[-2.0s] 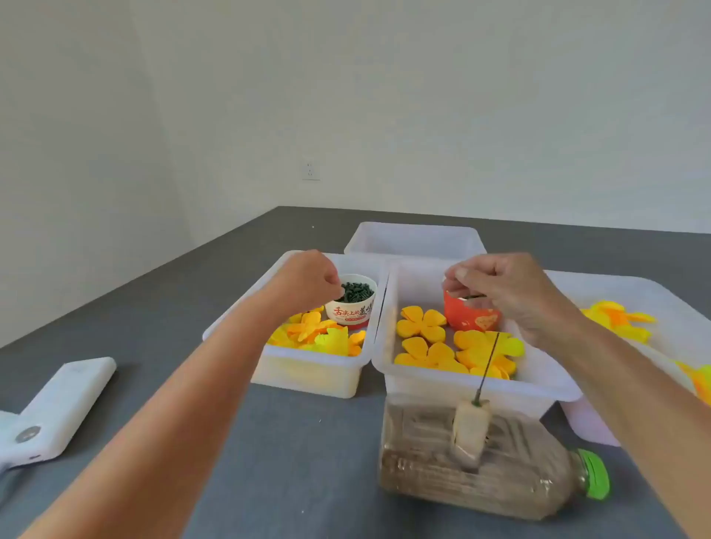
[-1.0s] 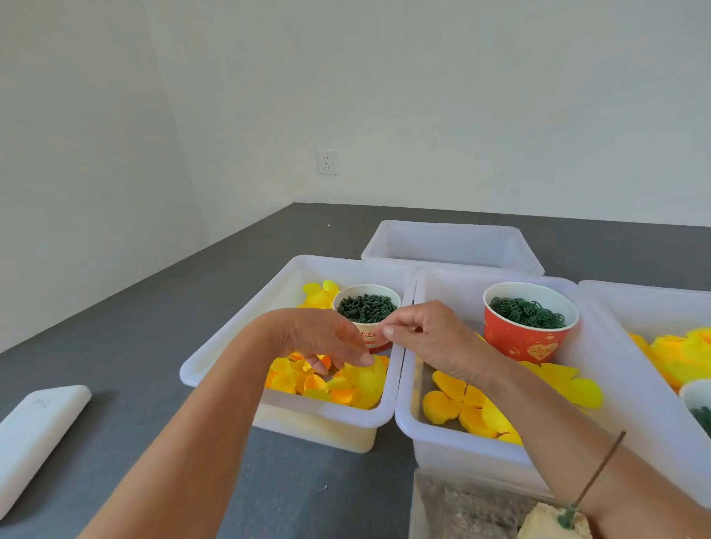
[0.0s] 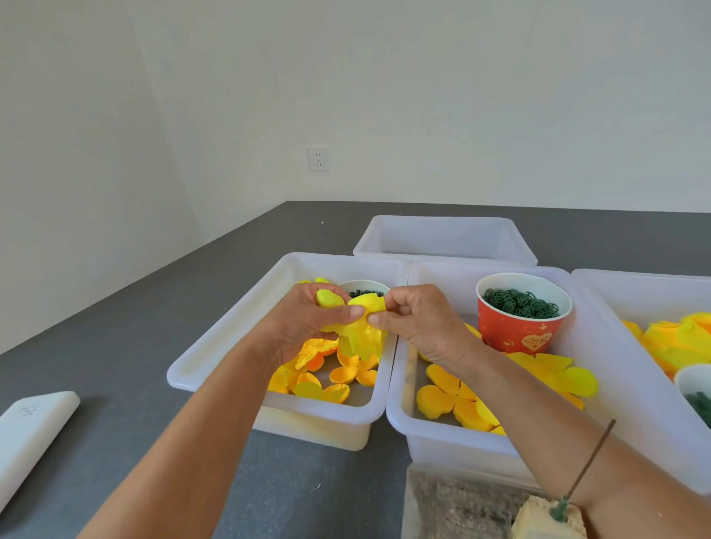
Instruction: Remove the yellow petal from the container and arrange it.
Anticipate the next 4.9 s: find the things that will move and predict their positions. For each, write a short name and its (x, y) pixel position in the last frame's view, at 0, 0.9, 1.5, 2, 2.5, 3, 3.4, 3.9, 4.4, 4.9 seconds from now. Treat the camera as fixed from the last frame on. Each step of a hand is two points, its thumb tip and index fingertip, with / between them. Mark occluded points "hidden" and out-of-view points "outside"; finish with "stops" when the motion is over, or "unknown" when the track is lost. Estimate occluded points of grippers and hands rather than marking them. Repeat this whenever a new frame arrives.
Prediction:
yellow fabric flower petal: (355, 319) (340, 316) (326, 300) (344, 311) (361, 303) (366, 295) (363, 297) (337, 342) (356, 368) (356, 368)
yellow fabric flower petal: hidden (384, 302) (355, 349) (360, 372) (360, 372) (360, 372) (360, 372) (360, 372) hidden hidden
left hand: (365, 310)/(357, 305) (350, 304)/(343, 300) (341, 293)/(333, 291) (354, 295)/(348, 302) (357, 304)/(353, 305) (355, 310)/(349, 307) (336, 315)/(334, 305) (323, 330)/(310, 321) (335, 334)/(323, 325) (403, 289)/(401, 281)
right hand: (366, 318)/(378, 325) (379, 290)/(383, 294) (346, 340)/(345, 323) (358, 313)/(364, 312) (375, 296)/(375, 304) (393, 284)/(387, 296) (389, 286)/(390, 300) (357, 330)/(359, 326) (368, 315)/(361, 319) (493, 305)/(489, 304)

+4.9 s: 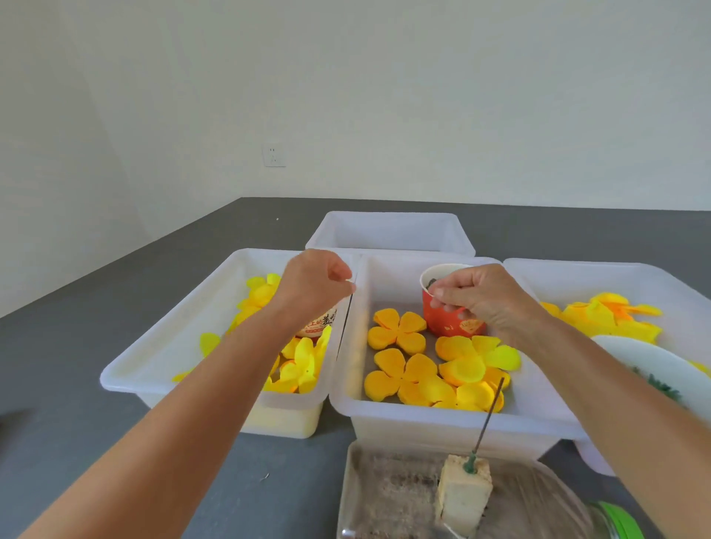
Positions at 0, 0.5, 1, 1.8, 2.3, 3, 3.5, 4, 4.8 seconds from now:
yellow petal with lime tip: (478, 357) (484, 375) (459, 345) (412, 323) (415, 332) (407, 341) stops
golden-yellow fabric flower petal: (458, 396) (458, 396) (458, 396) (458, 396) (462, 396) (462, 392) (459, 328) (436, 301) (423, 293)
left hand: (349, 281)/(347, 273) (417, 311)/(416, 312) (426, 324)/(423, 318) (417, 317)/(406, 315) (417, 346)/(410, 317) (408, 309)/(413, 296) (453, 318)/(450, 312) (425, 292)/(416, 295) (409, 283)/(407, 287)
right hand: (431, 293)/(427, 291) (437, 373)/(470, 350) (454, 362)/(448, 342) (431, 344)/(446, 342) (430, 403)/(428, 383) (434, 400)/(450, 387) (449, 291)/(447, 291) (449, 293)/(439, 294) (450, 280)/(441, 284)

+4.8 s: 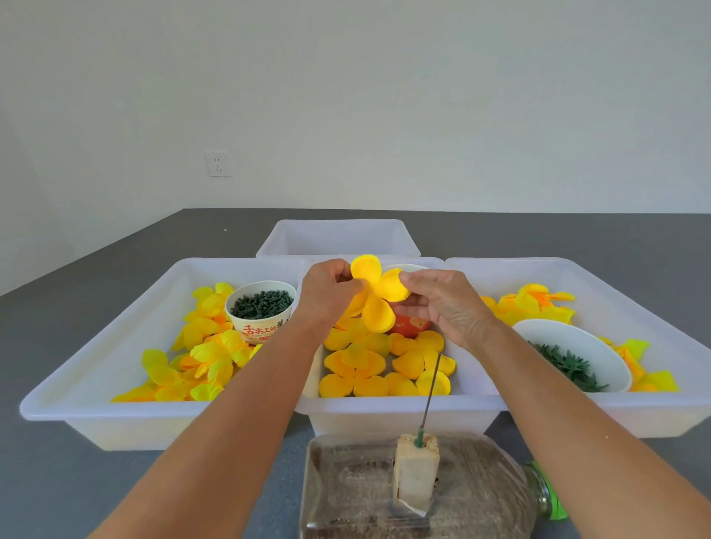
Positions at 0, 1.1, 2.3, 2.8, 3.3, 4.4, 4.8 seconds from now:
golden-yellow fabric flower petal: (373, 291) (383, 298) (373, 295) (379, 312) (390, 313) (374, 302) (372, 307)
left hand: (360, 283)/(358, 287) (395, 288)/(392, 300) (366, 295)/(346, 296) (373, 307)/(364, 304) (378, 320)/(385, 327) (385, 288)/(368, 304) (379, 288)/(369, 305)
right hand: (398, 277)/(390, 282) (381, 292)/(400, 306) (403, 287)/(398, 280) (385, 303)/(384, 296) (390, 303)/(394, 308) (377, 289)/(390, 299) (375, 305)/(384, 307)

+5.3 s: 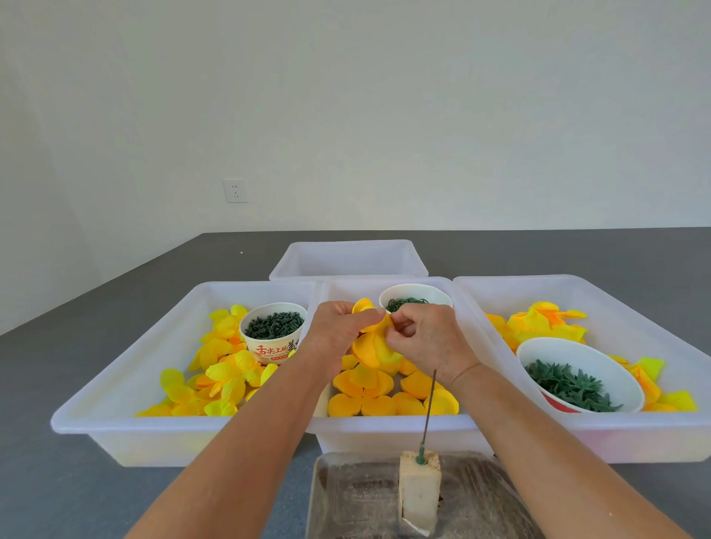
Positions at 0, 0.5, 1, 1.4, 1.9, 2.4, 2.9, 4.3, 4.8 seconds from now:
golden-yellow fabric flower petal: (373, 333) (367, 311) (390, 330) (380, 305) (385, 321) (383, 334) (381, 327) (404, 328) (406, 327)
left hand: (383, 309)/(377, 318) (372, 313)/(368, 308) (390, 330)/(384, 300) (375, 314)/(377, 295) (369, 288)/(369, 298) (384, 301)/(372, 295) (386, 323)/(379, 325) (393, 317)/(385, 294) (378, 294)/(378, 305)
right hand: (386, 330)/(385, 328) (384, 323)/(387, 297) (390, 309)/(395, 287) (405, 292)/(395, 298) (392, 299)/(394, 307) (380, 314)/(409, 324) (370, 339)/(401, 337) (394, 297)/(402, 312) (404, 288)/(408, 305)

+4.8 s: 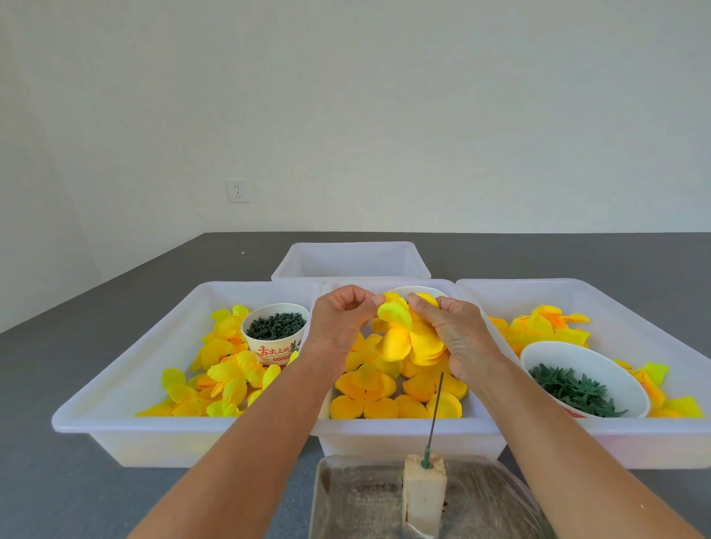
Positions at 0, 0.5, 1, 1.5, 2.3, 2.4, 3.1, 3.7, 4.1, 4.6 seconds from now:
golden-yellow fabric flower petal: (410, 329) (409, 327) (411, 323) (384, 326) (392, 345) (394, 344) (399, 340) (390, 339) (390, 322) (391, 331)
left hand: (382, 296)/(382, 306) (396, 313)/(395, 309) (395, 318)/(400, 303) (387, 315)/(380, 298) (381, 304)/(390, 308) (383, 305)/(390, 310) (387, 314)/(391, 318) (386, 307)/(391, 307) (383, 295)/(393, 305) (384, 304)/(373, 311)
right hand: (408, 290)/(411, 307) (415, 292)/(416, 301) (412, 295)/(418, 297) (407, 286)/(409, 291) (399, 312)/(397, 319) (401, 310)/(398, 316) (398, 307)/(400, 313) (394, 320)/(390, 324) (394, 301)/(387, 311) (396, 307)/(395, 311)

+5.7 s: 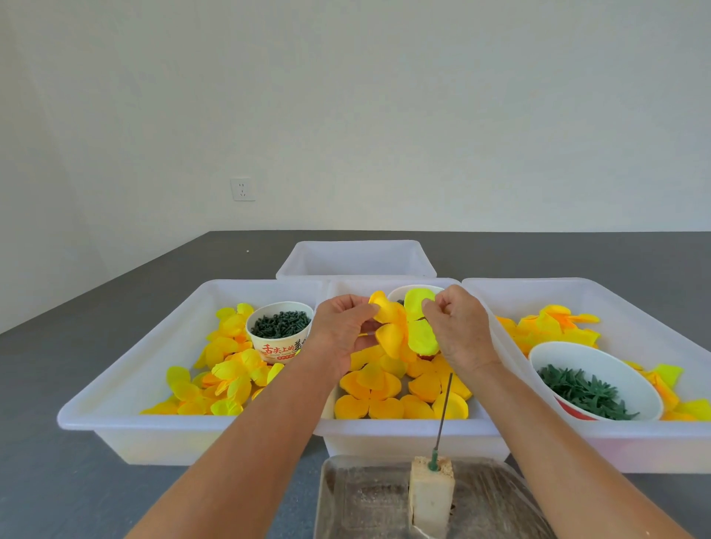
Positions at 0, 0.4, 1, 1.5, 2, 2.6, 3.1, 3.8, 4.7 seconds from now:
golden-yellow fabric flower petal: (390, 325) (379, 311) (372, 297) (369, 330) (375, 358) (383, 377) (383, 377) hidden hidden
lime-yellow fabric flower petal: (421, 322) (430, 311) (433, 306) (432, 311) (424, 322) (401, 374) (416, 389) hidden hidden
left hand: (378, 307)/(379, 307) (360, 297)/(361, 296) (349, 292)/(352, 288) (351, 303)/(352, 291) (383, 375)/(386, 378) (353, 338)/(373, 323) (384, 339)/(391, 334) (479, 299)/(487, 297) (480, 309)/(489, 310)
right hand: (427, 298)/(432, 310) (455, 303)/(439, 287) (434, 308)/(439, 294) (431, 311)/(455, 293) (448, 308)/(440, 296) (403, 396)/(387, 339) (412, 361)/(409, 355) (555, 297)/(555, 295) (563, 323)/(556, 325)

